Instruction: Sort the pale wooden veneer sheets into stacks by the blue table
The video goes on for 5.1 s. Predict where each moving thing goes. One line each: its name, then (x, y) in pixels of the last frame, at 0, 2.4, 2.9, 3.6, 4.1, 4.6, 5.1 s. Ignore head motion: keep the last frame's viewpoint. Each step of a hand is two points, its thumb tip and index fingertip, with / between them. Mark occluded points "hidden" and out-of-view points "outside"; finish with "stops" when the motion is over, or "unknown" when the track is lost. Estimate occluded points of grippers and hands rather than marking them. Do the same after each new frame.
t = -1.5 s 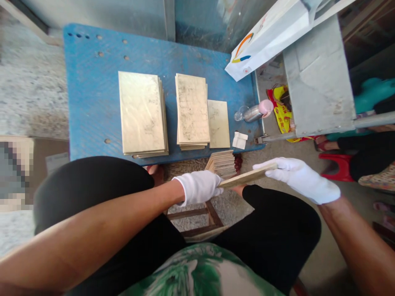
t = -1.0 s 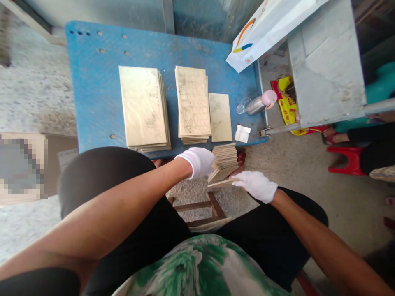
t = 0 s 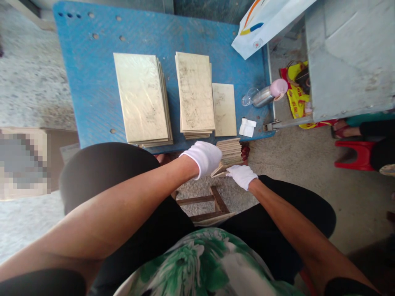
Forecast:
pale wooden veneer sheet: (224, 109) (241, 139) (228, 153) (247, 170) (228, 181) (227, 177) (226, 175)
right hand: (227, 174)/(228, 173) (241, 158)/(235, 148) (242, 162)/(253, 147) (258, 173)/(251, 166) (240, 184)/(235, 178) (232, 179)/(229, 176) (232, 176)/(230, 173)

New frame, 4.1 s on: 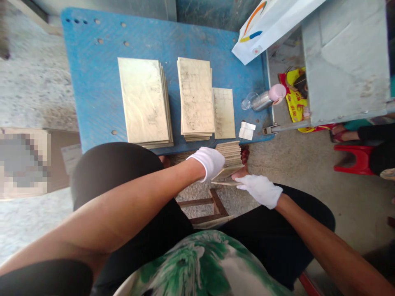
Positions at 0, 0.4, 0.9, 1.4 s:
right hand: (240, 187)/(235, 181) (232, 182)/(229, 179) (232, 179)/(230, 176) (237, 149)/(237, 146)

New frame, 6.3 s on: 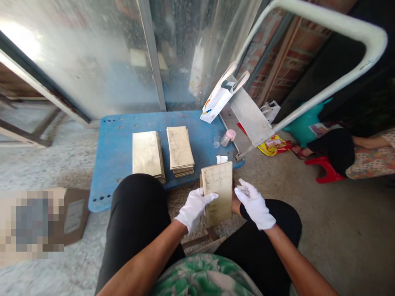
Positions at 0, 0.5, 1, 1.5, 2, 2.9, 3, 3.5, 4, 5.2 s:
pale wooden veneer sheet: (218, 193) (228, 213) (220, 216) (220, 207) (219, 202) hidden hidden hidden hidden hidden
left hand: (221, 196)/(218, 192) (223, 225)/(222, 224) unknown
right hand: (237, 191)/(239, 181) (242, 212)/(235, 202) (228, 219)/(227, 217) (223, 210)/(222, 208) (223, 199)/(222, 198) (209, 204)/(210, 208) (208, 204)/(211, 208) (201, 209)/(206, 215) (198, 209)/(204, 214) (192, 201)/(197, 206)

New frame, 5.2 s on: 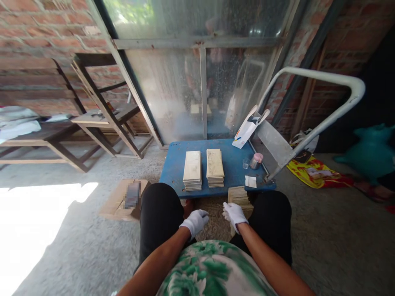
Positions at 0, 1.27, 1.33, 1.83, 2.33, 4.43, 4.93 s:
pale wooden veneer sheet: (214, 162) (214, 162) (214, 162) (214, 162) (214, 162) (214, 177) (220, 189)
left hand: (207, 218)/(208, 215) (207, 218)/(208, 218) (207, 219)/(208, 219) (204, 218)/(205, 218) (208, 172)/(204, 167) (214, 182)/(214, 183) (218, 197)/(217, 199)
right hand: (219, 199)/(223, 205) (213, 198)/(216, 204) (214, 196)/(216, 202) (226, 175)/(227, 180) (225, 171)/(223, 174) (219, 172)/(221, 178) (222, 172)/(223, 176)

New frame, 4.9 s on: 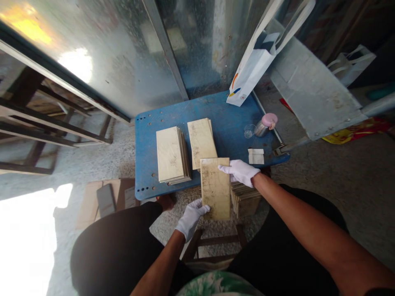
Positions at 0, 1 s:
left hand: (213, 207)/(212, 203) (208, 193)/(206, 196)
right hand: (215, 167)/(217, 169) (216, 182)/(221, 178)

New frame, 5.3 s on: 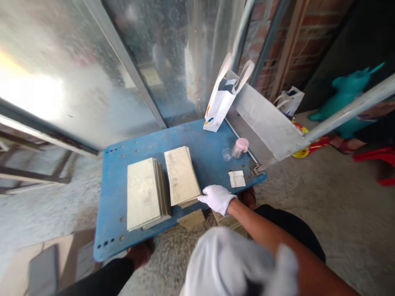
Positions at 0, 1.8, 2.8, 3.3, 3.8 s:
pale wooden veneer sheet: (182, 175) (188, 193) (177, 210) (167, 219) (188, 235)
left hand: (206, 221)/(192, 200) (183, 213)/(173, 201) (164, 188)/(164, 174) (163, 194)/(160, 195) (189, 239)/(187, 239)
right hand: (198, 199)/(205, 201) (194, 196)/(200, 202) (191, 225)/(191, 225) (193, 241)/(191, 241) (201, 201)/(202, 199)

